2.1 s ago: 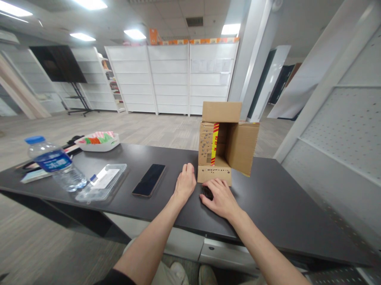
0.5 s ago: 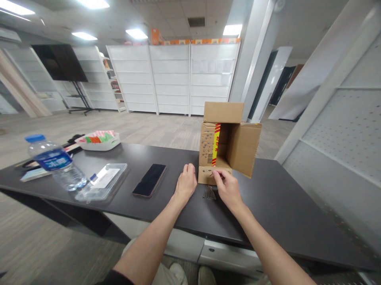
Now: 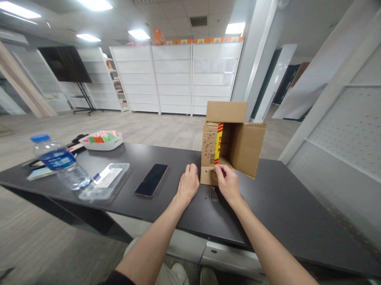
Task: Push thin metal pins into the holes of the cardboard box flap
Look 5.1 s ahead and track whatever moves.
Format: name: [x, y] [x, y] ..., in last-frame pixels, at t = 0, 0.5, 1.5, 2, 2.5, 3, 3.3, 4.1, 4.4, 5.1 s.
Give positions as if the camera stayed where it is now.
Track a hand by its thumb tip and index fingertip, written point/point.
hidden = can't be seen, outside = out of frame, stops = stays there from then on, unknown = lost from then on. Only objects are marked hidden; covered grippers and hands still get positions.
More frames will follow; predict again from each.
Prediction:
right hand: [217, 167]/[213, 169] [213, 169]/[210, 171] [215, 175]/[211, 173] [213, 177]/[210, 175] [207, 194]/[207, 189] [206, 197]/[206, 190] [206, 197]/[205, 190] [206, 196]/[206, 192] [206, 194]/[206, 193] [212, 186]/[210, 188]

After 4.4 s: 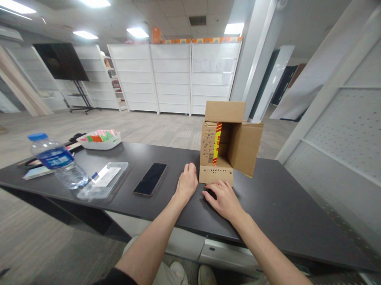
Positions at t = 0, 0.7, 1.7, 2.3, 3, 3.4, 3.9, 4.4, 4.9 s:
thin metal pin: [205, 189] [209, 183] [210, 169] stops
right hand: [204, 192]/[204, 191] [210, 185]/[208, 186] [214, 165]/[212, 168] [212, 167]/[212, 171] [212, 169]/[211, 171] [213, 171]/[211, 171] [214, 172]/[211, 173] [213, 178]/[211, 180] [207, 193]/[207, 189]

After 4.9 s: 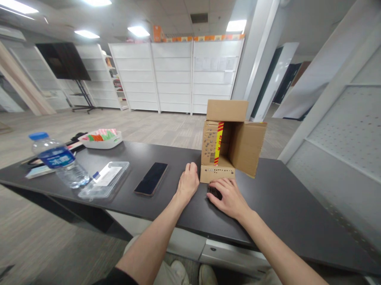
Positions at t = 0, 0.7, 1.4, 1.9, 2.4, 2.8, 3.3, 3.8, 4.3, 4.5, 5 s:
thin metal pin: hidden hidden hidden hidden [209, 191] [209, 188] [212, 182] [217, 170] stops
right hand: [209, 194]/[208, 190] [206, 199]/[207, 193] [206, 200]/[207, 194] [206, 199]/[207, 194] [208, 194]/[207, 194] [212, 189]/[210, 192] [214, 182]/[212, 187] [219, 167]/[216, 172] [221, 166]/[217, 168] stops

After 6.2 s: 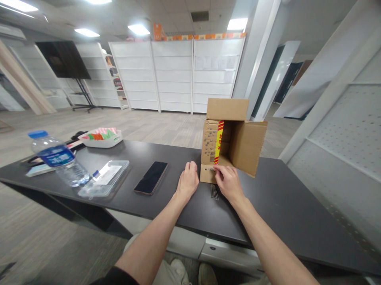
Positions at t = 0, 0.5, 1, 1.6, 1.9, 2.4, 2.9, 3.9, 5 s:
thin metal pin: hidden hidden hidden hidden hidden [212, 188] [214, 182] [218, 168] [215, 168]
right hand: [218, 172]/[213, 169] [220, 175]/[216, 172] [214, 193]/[212, 186] [213, 197]/[209, 188] [213, 197]/[210, 189] [212, 191]/[211, 190] [217, 184]/[213, 184] [223, 167]/[219, 167] [217, 169]/[215, 170]

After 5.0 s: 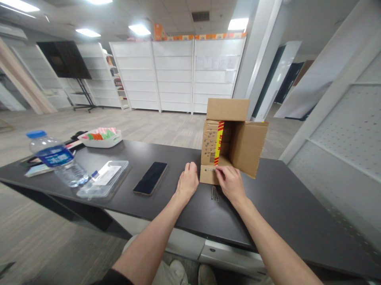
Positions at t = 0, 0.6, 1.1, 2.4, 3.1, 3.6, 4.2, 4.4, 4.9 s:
thin metal pin: hidden hidden hidden hidden hidden [212, 191] [213, 183] [218, 177] [221, 169]
right hand: [217, 170]/[215, 170] [218, 170]/[216, 172] [218, 171]/[216, 173] [210, 198]/[211, 190] [210, 199]/[211, 191] [209, 196]/[213, 192] [214, 181]/[213, 187] [221, 175]/[218, 179] [226, 167]/[223, 170]

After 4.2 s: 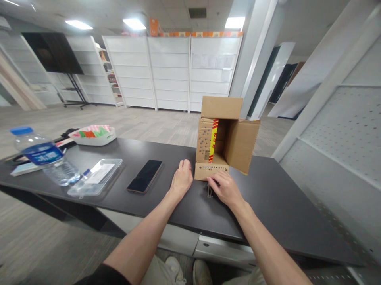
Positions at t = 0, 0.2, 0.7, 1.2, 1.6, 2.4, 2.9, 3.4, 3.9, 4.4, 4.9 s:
thin metal pin: [207, 180] [212, 174] [215, 167] [213, 166] stops
right hand: [208, 178]/[207, 184] [215, 172]/[212, 176] [220, 164]/[217, 168] [218, 164]/[215, 166] [214, 166]/[213, 168] [213, 166]/[212, 167] [214, 167]/[211, 168] [215, 169]/[212, 168] [215, 171]/[211, 171] [211, 185]/[205, 183] [207, 186]/[204, 186]

